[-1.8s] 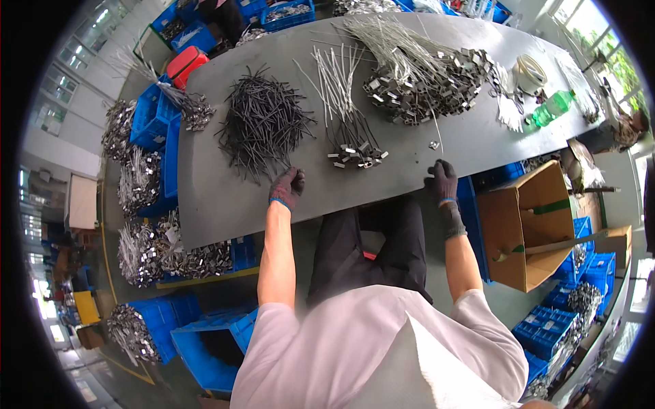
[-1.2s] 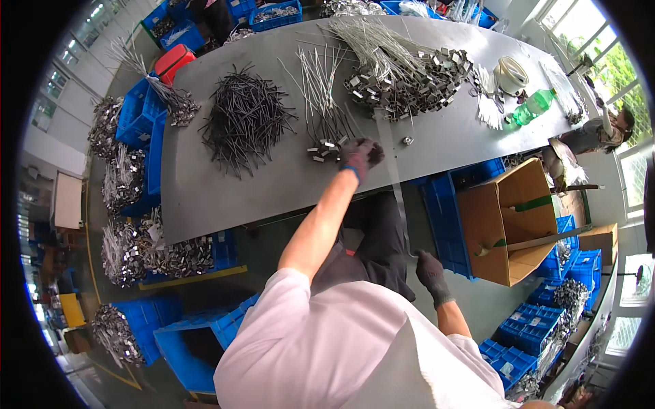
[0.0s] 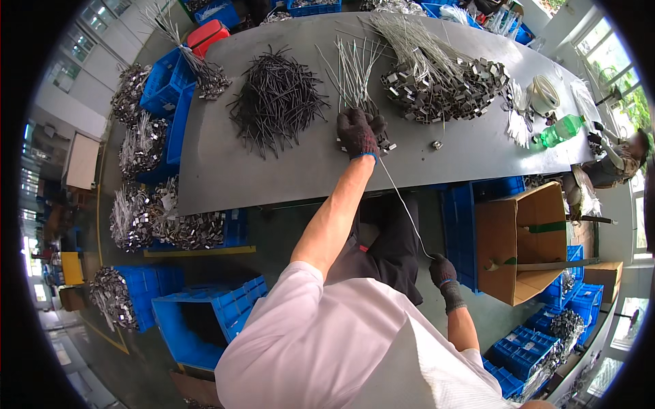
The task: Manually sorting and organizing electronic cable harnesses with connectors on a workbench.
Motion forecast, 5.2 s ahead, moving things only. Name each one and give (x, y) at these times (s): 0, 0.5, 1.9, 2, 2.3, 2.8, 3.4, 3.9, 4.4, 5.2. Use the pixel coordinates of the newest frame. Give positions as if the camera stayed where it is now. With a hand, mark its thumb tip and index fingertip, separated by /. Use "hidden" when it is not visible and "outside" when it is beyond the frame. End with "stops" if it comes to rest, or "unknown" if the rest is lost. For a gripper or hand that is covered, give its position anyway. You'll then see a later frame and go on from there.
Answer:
silver cable with metal connector: hidden hidden hidden hidden (441, 115) (447, 216) (412, 187) (404, 111) hidden hidden
left hand: (360, 109)/(361, 111) (382, 109)/(383, 111) (327, 133)/(325, 135) (316, 134)/(313, 136) (290, 141)/(279, 146) (313, 145)/(315, 148) (375, 114)/(377, 117) (417, 160)/(418, 166) (374, 123)/(375, 134) (293, 150)/(289, 151)
right hand: (435, 260)/(432, 256) (439, 256)/(436, 254) (426, 131)/(441, 130) (428, 130)/(442, 130) (427, 144)/(426, 145) (434, 288)/(433, 286) (432, 262)/(431, 258) (422, 179)/(427, 167) (421, 116)/(437, 108) (440, 200)/(437, 197)

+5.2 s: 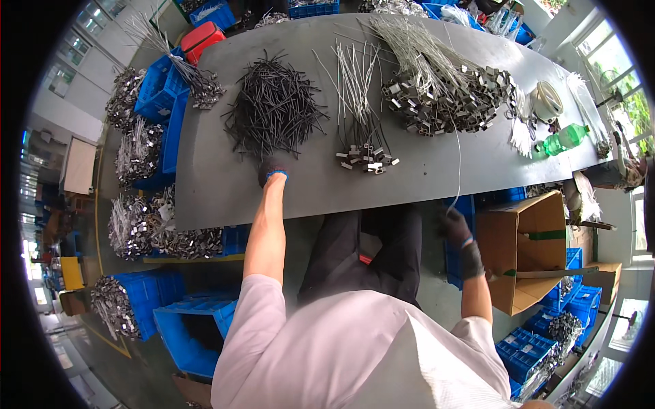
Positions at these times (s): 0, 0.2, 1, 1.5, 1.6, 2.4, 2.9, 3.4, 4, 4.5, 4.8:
silver cable with metal connector: (457, 138) (441, 189) (402, 200) (412, 176) (401, 148) (354, 102) hidden hidden hidden hidden hidden
bundle of sleeved silver cables: (358, 112) (358, 112) (358, 112) (358, 112) (358, 112) (358, 112) (355, 111) (347, 117) (353, 116) (300, 103) (309, 94)
black sleeve tube: hidden hidden (320, 122) (407, 164) (414, 181) (371, 157) hidden hidden hidden hidden hidden
left hand: (287, 161)/(282, 161) (283, 160)/(278, 163) (354, 130)/(358, 132) (416, 191)/(415, 191) (424, 216)/(423, 215) (379, 189)/(380, 190) (352, 137)/(341, 138) (367, 139)/(359, 137) (365, 83)/(363, 85) (314, 70)/(310, 69) (315, 64)/(317, 69)
right hand: (440, 213)/(437, 210) (440, 269)/(439, 267) (433, 264)/(433, 261) (430, 266)/(428, 261) (433, 244)/(432, 236) (375, 194)/(385, 164) (364, 113)/(377, 119) (348, 124)/(356, 129) (363, 159)/(366, 151) (432, 154)/(439, 145) (491, 152)/(493, 149)

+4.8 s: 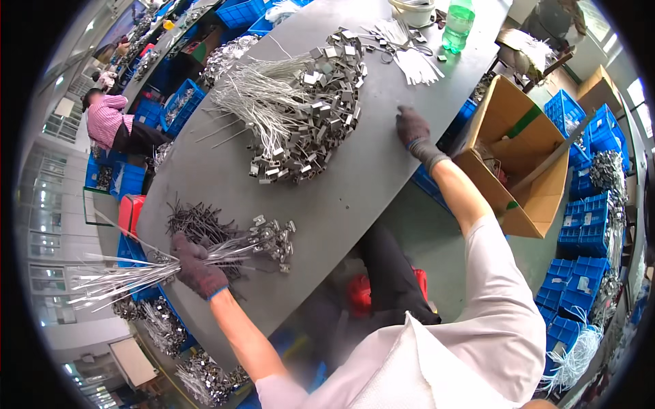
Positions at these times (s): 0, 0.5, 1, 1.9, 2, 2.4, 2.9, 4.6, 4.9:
bundle of sleeved silver cables: (194, 261) (205, 265) (202, 266) (213, 262) (209, 274) (221, 270) (229, 295) (218, 272) (225, 273)
white tie strip: hidden (406, 72) (394, 92) (225, 243) (228, 259) (247, 311) (266, 295) (234, 262) (232, 268)
left hand: (176, 241)/(182, 240) (174, 249)/(189, 247) (174, 250)/(189, 249) (219, 239)/(226, 228) (216, 240)/(225, 233) (232, 248)/(246, 257) (242, 273)/(244, 270) (225, 244)/(229, 237) (229, 256)/(223, 250)
right hand: (400, 116)/(402, 110) (410, 88)/(412, 85) (387, 129)/(391, 124) (231, 248)/(231, 239) (238, 272)/(241, 270) (255, 323)/(252, 314) (277, 276)/(266, 274) (239, 250)/(232, 247) (232, 261)/(225, 263)

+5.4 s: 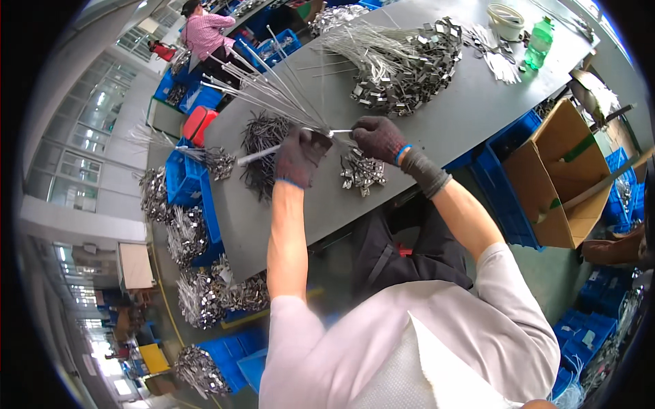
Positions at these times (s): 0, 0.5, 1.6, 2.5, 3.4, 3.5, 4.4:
bundle of sleeved silver cables: (327, 133) (330, 138) (340, 132) (191, 263) (170, 222) (170, 197) (185, 166)
white tie strip: (330, 133) (336, 138) (339, 133) (180, 258) hidden hidden (184, 166)
left hand: (298, 124)/(304, 133) (322, 117)/(331, 116) (323, 134)/(327, 135) (105, 244)/(122, 231) (133, 192)/(149, 191) (145, 177)/(159, 176) (270, 211)/(267, 209)
right hand: (358, 134)/(356, 136) (341, 124)/(342, 130) (356, 132)/(359, 129) (438, 179)/(436, 177) (361, 162)/(362, 157) (362, 167)/(363, 162) (363, 168)/(365, 162)

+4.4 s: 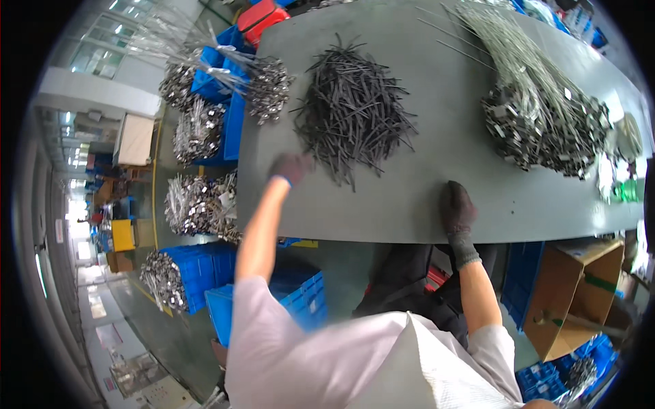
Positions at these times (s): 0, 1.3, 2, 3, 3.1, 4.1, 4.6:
silver cable with metal connector: hidden (530, 162) (518, 275) (492, 266) (492, 265) (448, 131) (447, 130)
black sleeve tube: hidden (390, 167) (431, 169) (467, 153) (467, 153) (463, 162) (462, 167)
left hand: (309, 167)/(304, 159) (395, 186)/(388, 182) (447, 194)/(447, 190) (487, 185)/(486, 187) (488, 186)/(486, 189) (474, 187)/(467, 193) (383, 173)/(374, 174)
right hand: (448, 190)/(453, 183) (512, 178)/(522, 182) (478, 343)/(477, 339) (488, 313)/(487, 307) (488, 312)/(487, 306) (507, 201)/(517, 194) (512, 177)/(516, 180)

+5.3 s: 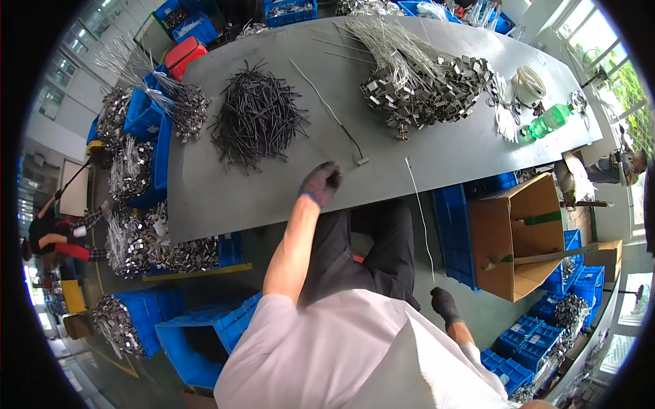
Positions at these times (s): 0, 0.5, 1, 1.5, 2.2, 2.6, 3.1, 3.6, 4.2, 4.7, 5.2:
silver cable with metal connector: (424, 223) (402, 205) (379, 113) (331, 98) stops
silver cable with metal connector: hidden hidden hidden hidden (423, 132) (415, 221) (389, 197) (370, 138) (337, 99) (328, 98) (328, 98)
silver cable with metal connector: hidden hidden hidden hidden hidden hidden hidden hidden hidden (408, 131) (430, 221)
black sleeve tube: hidden (320, 115) (394, 171) (334, 134) stops
black sleeve tube: hidden hidden hidden hidden (282, 157) (311, 165) (317, 112) (376, 149) (347, 133) (349, 144) (349, 144)
left hand: (332, 164)/(333, 164) (358, 126)/(359, 127) (401, 191)/(400, 193) (318, 150)/(313, 156) (290, 163)/(293, 165) (321, 171)/(325, 171) (350, 125)/(353, 126) (387, 161)/(385, 169) (365, 156)/(361, 160) (300, 152)/(290, 154) (310, 165)/(313, 167)
right hand: (435, 295)/(433, 293) (432, 267)/(431, 265) (406, 201)/(410, 186) (408, 140)/(421, 122) (415, 179)/(416, 175) (438, 288)/(437, 288) (429, 257)/(429, 255) (411, 228)/(409, 221) (387, 150)/(392, 146) (405, 145)/(409, 150) (437, 287)/(437, 284)

